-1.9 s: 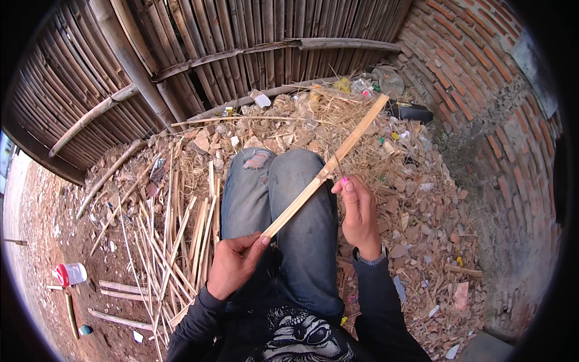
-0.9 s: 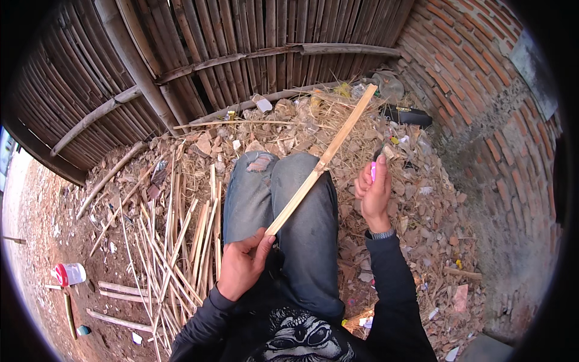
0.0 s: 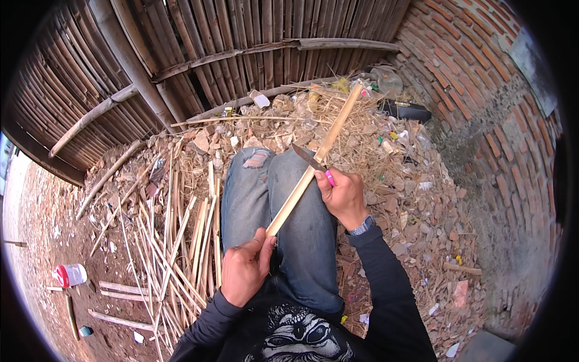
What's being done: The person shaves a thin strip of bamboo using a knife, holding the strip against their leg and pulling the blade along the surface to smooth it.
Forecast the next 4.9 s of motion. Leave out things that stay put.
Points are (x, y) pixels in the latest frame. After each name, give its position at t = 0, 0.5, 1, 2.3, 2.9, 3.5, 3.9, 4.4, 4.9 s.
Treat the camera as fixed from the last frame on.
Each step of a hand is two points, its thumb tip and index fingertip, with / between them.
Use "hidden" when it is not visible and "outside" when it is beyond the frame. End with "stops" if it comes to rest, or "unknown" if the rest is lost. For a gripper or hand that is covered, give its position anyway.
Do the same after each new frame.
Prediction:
long flat bamboo strip: (289, 205) (290, 212) (289, 212) (295, 228) (296, 259) (173, 206) (258, 214) (275, 230) (277, 232)
pink-handled knife: (326, 171) (378, 160) (331, 170) (359, 193) (386, 232) (492, 213) (436, 193) (340, 166) (331, 192)
left hand: (273, 240)/(262, 230) (266, 249)/(261, 242) (266, 249)/(258, 239) (250, 259)/(252, 257) (242, 277)/(241, 269) (156, 245)/(160, 243) (229, 253)/(231, 248) (251, 268)/(246, 262) (255, 267)/(252, 260)
right hand: (314, 172)/(329, 184) (388, 153)/(368, 170) (315, 173)/(330, 184) (348, 203)/(360, 210) (369, 244)/(373, 245) (477, 209)/(477, 219) (422, 191)/(416, 209) (332, 165)/(345, 176) (324, 195)/(338, 204)

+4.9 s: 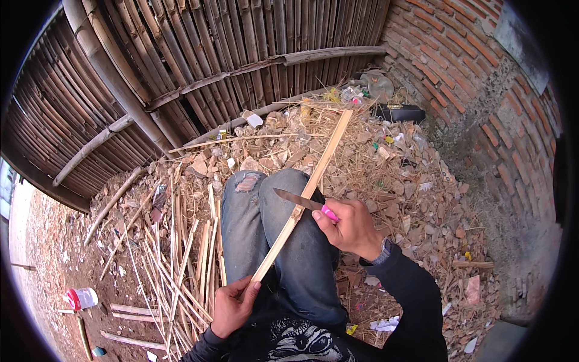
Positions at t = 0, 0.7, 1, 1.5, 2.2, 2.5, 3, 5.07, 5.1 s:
long flat bamboo strip: (275, 250) (274, 261) (280, 257) (282, 241) (281, 250) (261, 257) (279, 245) (289, 237) (290, 237)
pink-handled knife: (323, 208) (333, 200) (341, 196) (319, 195) (349, 160) (439, 128) (345, 184) (327, 202) (329, 202)
left hand: (256, 284)/(253, 278) (259, 297)/(254, 299) (266, 285)/(261, 277) (278, 256)/(275, 250) (275, 264)/(273, 252) (250, 280)/(250, 271) (275, 258)/(281, 255) (289, 247)/(292, 257) (290, 247)/(293, 257)
right hand: (315, 213)/(331, 219) (332, 205)/(340, 211) (342, 199)/(338, 205) (315, 192)/(312, 181) (328, 171)/(325, 176) (419, 120)/(414, 121) (342, 175)/(341, 185) (323, 198)/(331, 222) (326, 195)/(332, 219)

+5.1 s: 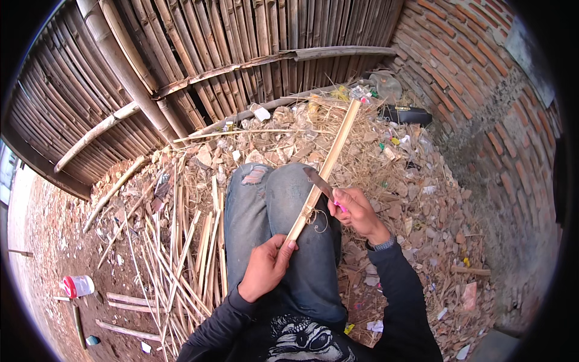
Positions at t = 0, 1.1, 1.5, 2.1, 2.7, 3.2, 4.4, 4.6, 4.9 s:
long flat bamboo strip: (294, 233) (291, 223) (291, 225) (292, 225) (294, 228) (292, 225) (290, 219) (298, 216) (295, 222)
pink-handled knife: (335, 199) (358, 181) (338, 185) (323, 208) (321, 219) (317, 210) (334, 167) (301, 225) (310, 211)
left hand: (293, 243)/(295, 253) (287, 230)/(292, 247) (286, 231)/(291, 246) (287, 231)/(295, 247) (289, 232)/(300, 244) (288, 225)/(298, 239) (284, 221)/(294, 232) (290, 223)/(300, 234) (289, 225)/(299, 234)
right hand: (332, 192)/(336, 217) (343, 180)/(345, 189) (337, 176)/(340, 195) (319, 198)/(323, 223) (312, 223)/(324, 228) (305, 215)/(328, 216) (309, 200)/(331, 195) (298, 218)/(322, 211) (300, 219)/(324, 213)

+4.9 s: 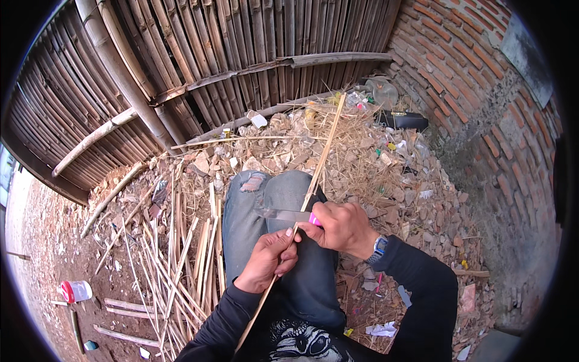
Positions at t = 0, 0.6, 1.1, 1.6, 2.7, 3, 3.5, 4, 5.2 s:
long flat bamboo strip: (295, 228) (280, 256) (283, 244) (280, 244) (280, 250) (281, 251) (282, 244) (282, 240) (285, 239)
pink-handled knife: (309, 217) (403, 115) (314, 212) (338, 161) (365, 122) (356, 153) (320, 178) (339, 158) (336, 156)
left hand: (289, 231)/(299, 240) (271, 265)/(278, 276) (273, 251)/(281, 264) (263, 264)/(269, 276) (273, 272)/(270, 278) (274, 271)/(271, 276) (276, 260)/(273, 266) (277, 250)/(279, 262) (275, 241)/(281, 259)
right hand: (300, 225)/(323, 219) (395, 110)/(400, 125) (307, 214)/(326, 215) (328, 160)/(342, 174) (359, 122)/(363, 136) (359, 144)/(360, 162) (321, 171)/(328, 189) (343, 148)/(347, 171) (339, 145)/(343, 168)

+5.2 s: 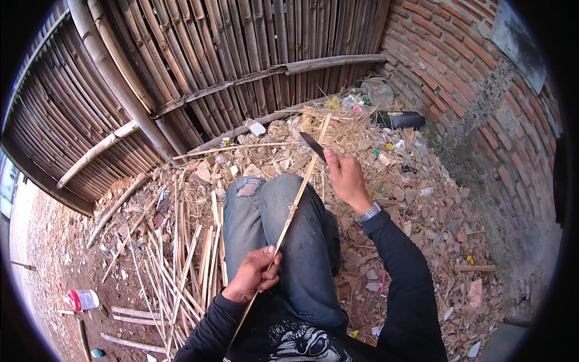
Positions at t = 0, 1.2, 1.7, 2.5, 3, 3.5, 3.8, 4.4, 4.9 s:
pink-handled knife: (327, 160) (369, 173) (323, 175) (328, 177) (325, 182) (305, 203) (309, 205) (315, 203) (301, 229)
left hand: (271, 244)/(277, 261) (281, 245)/(278, 258) (254, 271)/(213, 240) unknown
right hand: (328, 150)/(334, 172) (348, 178)/(349, 182) (300, 186)/(307, 181) (306, 183)/(311, 179) (308, 183)/(316, 189) (304, 196)/(315, 214) (306, 196)/(319, 219) (303, 211)/(310, 206) (296, 230)/(303, 231)

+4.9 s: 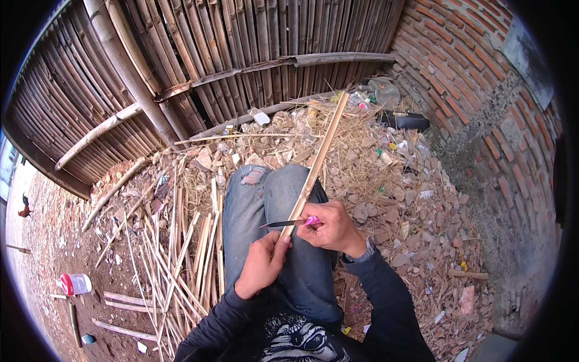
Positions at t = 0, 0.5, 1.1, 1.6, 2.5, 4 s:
long flat bamboo strip: (289, 229) (288, 227) (288, 223) (289, 226) (290, 220) (278, 242)
pink-handled knife: (305, 221) (318, 187) (311, 196) (314, 193) (322, 198) (350, 166)
left hand: (289, 238)/(288, 247) (284, 239)/(287, 250) (283, 234)/(289, 247) (286, 239)/(291, 249) (285, 227)/(292, 242) (262, 258)/(259, 276)
right hand: (300, 222)/(307, 223) (318, 184)/(324, 199) (312, 191)/(322, 211) (313, 189)/(320, 205) (320, 189)/(320, 209) (342, 165)/(356, 180)

